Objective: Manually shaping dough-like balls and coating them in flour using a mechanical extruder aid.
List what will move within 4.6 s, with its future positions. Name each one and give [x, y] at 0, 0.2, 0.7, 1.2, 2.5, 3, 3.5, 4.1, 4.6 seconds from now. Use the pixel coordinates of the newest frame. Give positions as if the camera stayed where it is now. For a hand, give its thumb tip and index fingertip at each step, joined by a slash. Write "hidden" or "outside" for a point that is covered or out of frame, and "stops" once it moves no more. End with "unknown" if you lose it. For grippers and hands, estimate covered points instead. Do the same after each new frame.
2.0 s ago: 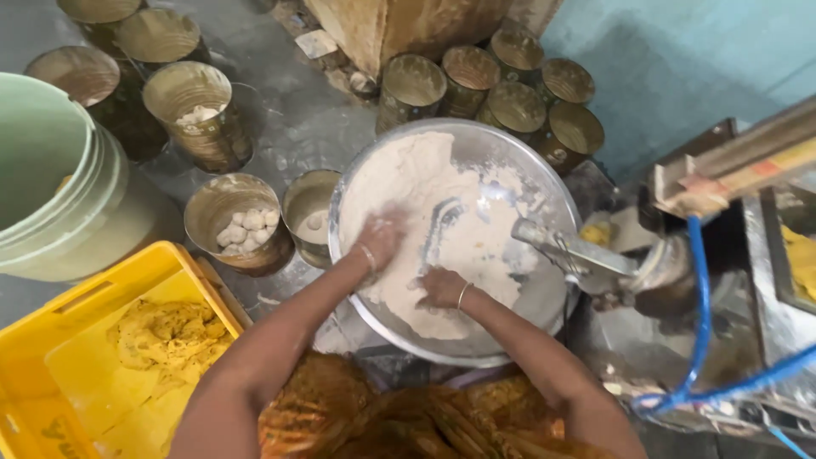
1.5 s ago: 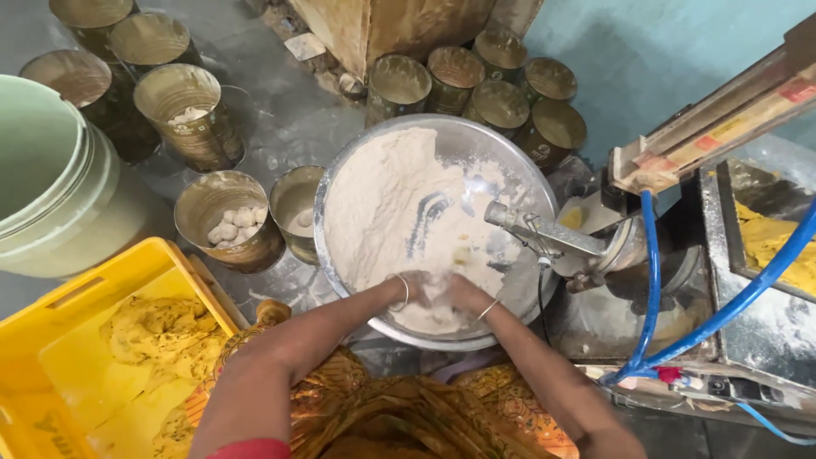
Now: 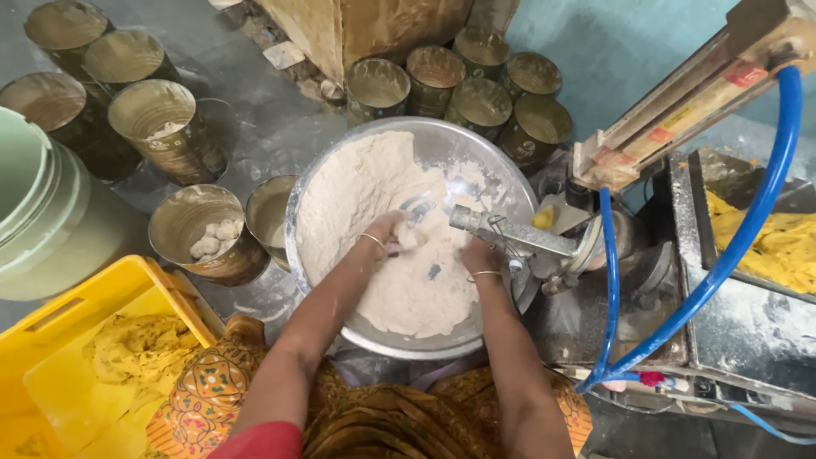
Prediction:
left hand: [412, 223]/[416, 222] [423, 218]/[422, 214] [414, 235]/[410, 229] [394, 216]/[399, 214] [56, 268]/[66, 266] [204, 434]/[152, 415] [134, 452]/[131, 443] [125, 427]/[123, 405] [381, 263]/[387, 257]
right hand: [470, 243]/[468, 239] [454, 248]/[455, 251] [455, 242]/[457, 241] [419, 226]/[418, 213] [389, 249]/[386, 239] [396, 259]/[393, 250] [399, 268]/[396, 259] [434, 299]/[430, 293] [427, 257]/[429, 256]

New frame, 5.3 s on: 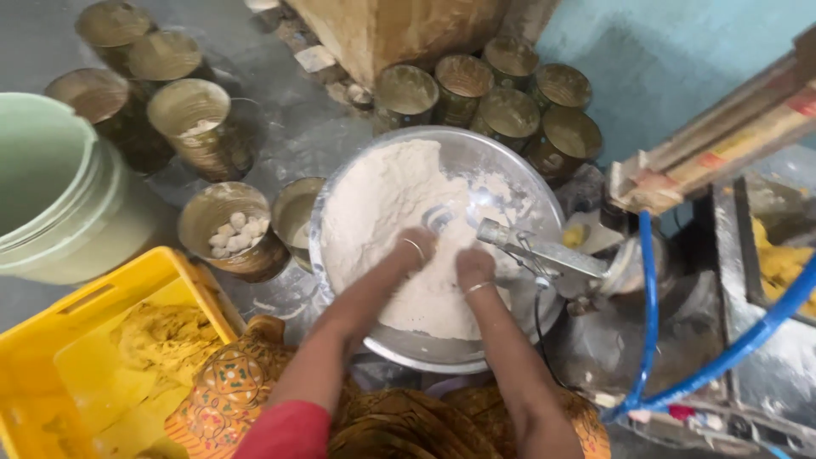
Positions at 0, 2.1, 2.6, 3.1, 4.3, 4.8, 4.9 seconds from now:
large lump of yellow dough: hidden [123, 455] [118, 429] [315, 376] [779, 311] stops
left hand: [431, 243]/[436, 237] [173, 448]/[125, 418] [126, 424]/[119, 413] [288, 383]/[278, 289] [379, 240]/[365, 170] [389, 297]/[382, 288] [396, 295]/[390, 284]

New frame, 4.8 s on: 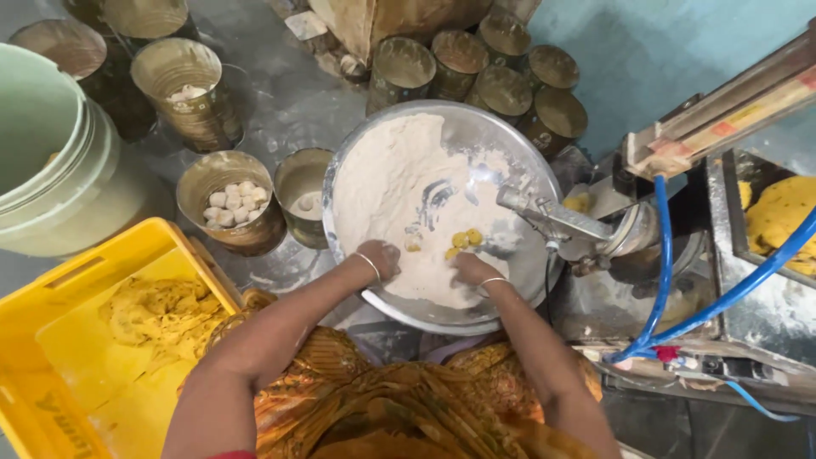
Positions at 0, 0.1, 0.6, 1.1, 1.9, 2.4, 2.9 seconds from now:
handful of floured dough balls: [464, 241] [461, 241] [449, 241] [388, 219] [274, 178] hidden hidden
left hand: [402, 267]/[394, 259] [408, 265]/[400, 256] [448, 241]/[448, 229] [414, 233]/[419, 227] [254, 173]/[271, 161] [372, 159]/[385, 152] [437, 255]/[448, 240]
right hand: [455, 283]/[458, 270] [457, 256]/[458, 248] [459, 233]/[464, 234] [479, 236]/[482, 234] [392, 195]/[384, 190] [428, 160]/[413, 146] [612, 387]/[624, 384]

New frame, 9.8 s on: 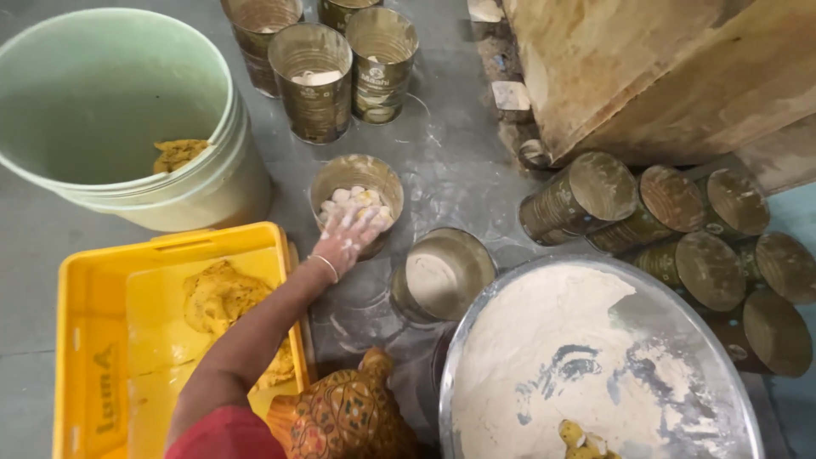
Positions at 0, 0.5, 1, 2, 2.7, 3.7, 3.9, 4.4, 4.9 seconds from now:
open olive-gold tin can: [357, 201] [379, 121] stops
handful of floured dough balls: [584, 441] [584, 441] [584, 441] [595, 411] [545, 389] [579, 351] [517, 300] [468, 289] [429, 280]
left hand: [361, 240]/[382, 221] [437, 160]/[445, 120] [574, 399]/[583, 388] [529, 397]/[535, 367] [516, 376]/[521, 364] [553, 304]/[574, 311] [493, 265]/[515, 265] [438, 272]/[446, 251] [455, 274]/[460, 262]

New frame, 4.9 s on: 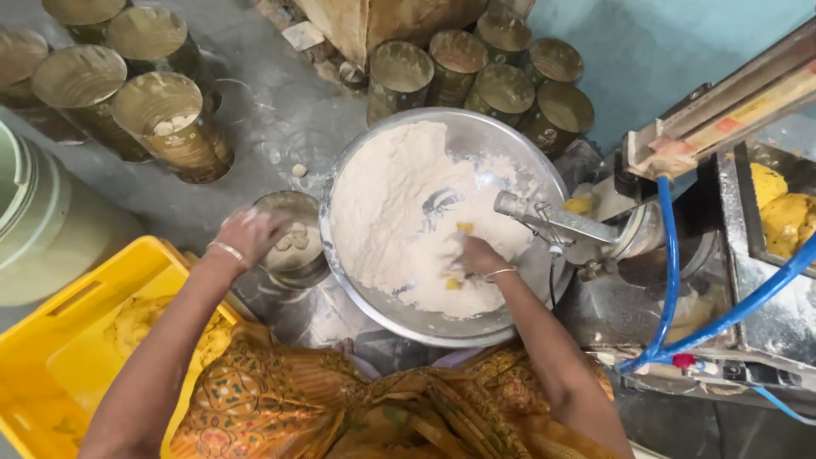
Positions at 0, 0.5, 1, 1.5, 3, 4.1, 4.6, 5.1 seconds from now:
small floured dough ball: [300, 170] [300, 170] [288, 176] [280, 181] hidden hidden hidden hidden
handful of floured dough balls: hidden hidden [438, 285] [438, 285] [447, 257] [394, 239] [345, 256] [272, 270]
left hand: [286, 230]/[289, 219] [408, 244]/[415, 231] [301, 206]/[312, 199] [287, 191]/[291, 188] [413, 262]/[425, 248] [408, 232]/[409, 211] [322, 247]/[342, 232] [240, 256]/[234, 250]
right hand: [448, 262]/[446, 244] [466, 228]/[462, 216] [500, 282]/[495, 274] [515, 316]/[508, 313] [468, 232]/[458, 226] unknown

